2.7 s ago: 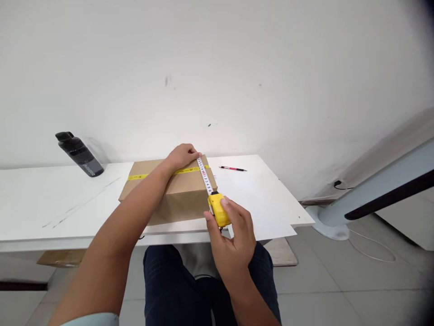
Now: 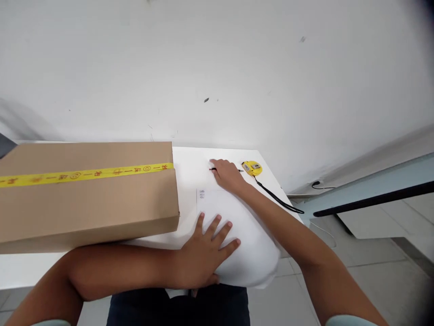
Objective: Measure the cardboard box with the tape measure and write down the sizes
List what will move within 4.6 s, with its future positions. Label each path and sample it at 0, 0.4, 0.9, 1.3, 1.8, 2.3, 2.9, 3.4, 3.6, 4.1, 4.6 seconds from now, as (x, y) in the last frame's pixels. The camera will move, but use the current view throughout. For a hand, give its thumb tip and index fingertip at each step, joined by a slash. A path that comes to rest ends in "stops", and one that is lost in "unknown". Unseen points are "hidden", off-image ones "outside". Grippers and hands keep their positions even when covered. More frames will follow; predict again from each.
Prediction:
red and black pen: (224, 169) (221, 161) (227, 187) (225, 191) (223, 196) (226, 196) (231, 199) (232, 198) (228, 197) (228, 195) (232, 198)
white sheet of paper: (241, 231) (236, 238) stops
left hand: (220, 280)/(240, 241) (223, 283)/(241, 243) (223, 284)/(241, 242) (224, 285)/(241, 242) (225, 283)/(242, 243) (226, 284)/(243, 243) (229, 287)/(243, 244) stops
right hand: (215, 170)/(212, 167) (220, 162)/(215, 163) (218, 182)/(224, 190) unknown

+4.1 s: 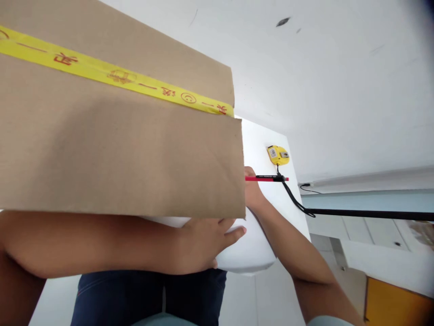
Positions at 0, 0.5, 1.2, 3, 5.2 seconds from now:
yellow tape measure: (278, 155) (278, 155) (278, 155) (293, 147) (251, 188)
red and black pen: (258, 178) (261, 182) (261, 178) (224, 167) (224, 167)
left hand: (218, 264)/(244, 229) (219, 265)/(243, 230) (218, 265)/(244, 230) outside unknown
right hand: (224, 177)/(235, 184) (224, 175)/(226, 185) (223, 176)/(226, 184) (284, 149)/(295, 146) unknown

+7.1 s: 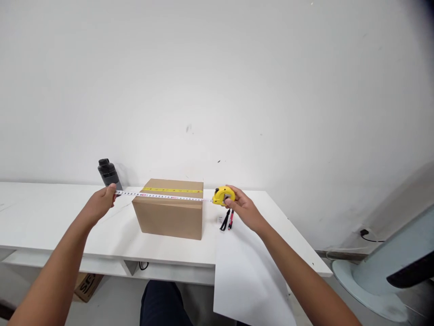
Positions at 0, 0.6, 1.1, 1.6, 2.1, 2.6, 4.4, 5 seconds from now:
cardboard box with yellow tape: (171, 207) (171, 207) (171, 207) (174, 202) (174, 203) (173, 207) (181, 232) (183, 225)
yellow tape measure: (224, 196) (208, 167) (200, 172) (204, 177) (208, 183) (205, 181) (224, 206) (232, 202)
right hand: (226, 197)/(225, 186) (209, 162)/(207, 160) (203, 169)/(200, 167) (208, 175)/(205, 171) (211, 187)/(209, 176) (208, 184)/(206, 174) (221, 204)/(221, 207) (230, 203)/(231, 200)

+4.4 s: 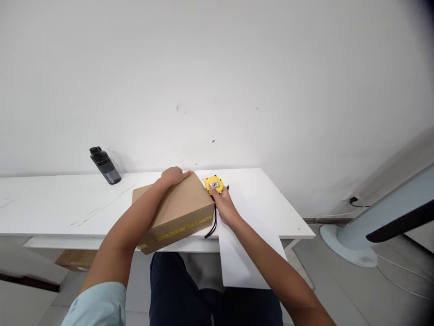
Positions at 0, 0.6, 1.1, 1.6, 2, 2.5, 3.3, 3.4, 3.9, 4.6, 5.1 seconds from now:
yellow tape measure: (214, 185) (220, 180) (214, 208) (209, 204) (205, 187) (228, 212) (213, 198) (215, 193) (255, 189) (247, 184) (246, 182)
left hand: (193, 169)/(181, 178) (205, 181)/(201, 181) (187, 170)/(185, 167) (196, 176)/(199, 177) (194, 168)/(190, 173) (194, 169)/(189, 174) (181, 147)/(182, 154) (189, 141)/(186, 149) (242, 214)/(238, 195) (231, 231)/(235, 215) (230, 222)/(234, 215)
right hand: (211, 183)/(212, 185) (217, 182)/(219, 178) (210, 210)/(215, 202) (208, 208)/(212, 199) (203, 191)/(207, 186) (223, 216)/(230, 216) (208, 204)/(215, 199) (210, 200)/(218, 196) (249, 192)/(257, 191) (250, 179)/(253, 183) (229, 186)/(234, 187)

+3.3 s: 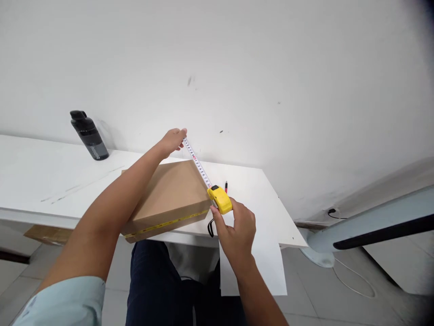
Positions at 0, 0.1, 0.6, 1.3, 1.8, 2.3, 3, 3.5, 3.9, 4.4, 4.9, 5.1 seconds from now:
yellow tape measure: (220, 199) (227, 196) (267, 195) (246, 183) stops
red and black pen: (226, 187) (226, 187) (226, 187) (226, 187) (228, 186) (234, 191) (236, 195) (236, 198) stops
left hand: (186, 131)/(186, 139) (201, 125)/(195, 134) (263, 229)/(251, 201) (227, 232)/(232, 215) (226, 223)/(231, 215) (224, 222)/(227, 214) stops
right hand: (213, 206)/(221, 200) (218, 202)/(226, 197) (259, 197)/(265, 196) (250, 179)/(253, 183) (229, 183)/(233, 185) (222, 195)/(221, 195) (222, 199)/(222, 204) stops

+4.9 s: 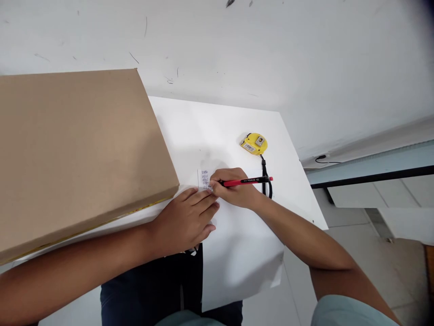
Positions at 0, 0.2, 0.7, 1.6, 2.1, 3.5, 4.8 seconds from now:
yellow tape measure: (254, 144) (254, 144) (254, 144) (254, 144) (256, 139) (137, 174) hidden
red and black pen: (241, 182) (240, 180) (241, 181) (209, 170) (197, 162) stops
left hand: (216, 226)/(219, 208) (215, 225)/(219, 208) (215, 226)/(219, 208) (204, 197)/(211, 188) unknown
right hand: (214, 183)/(216, 192) (213, 183)/(216, 192) (214, 183)/(217, 192) (221, 162)/(212, 156) (256, 139)/(261, 139) unknown

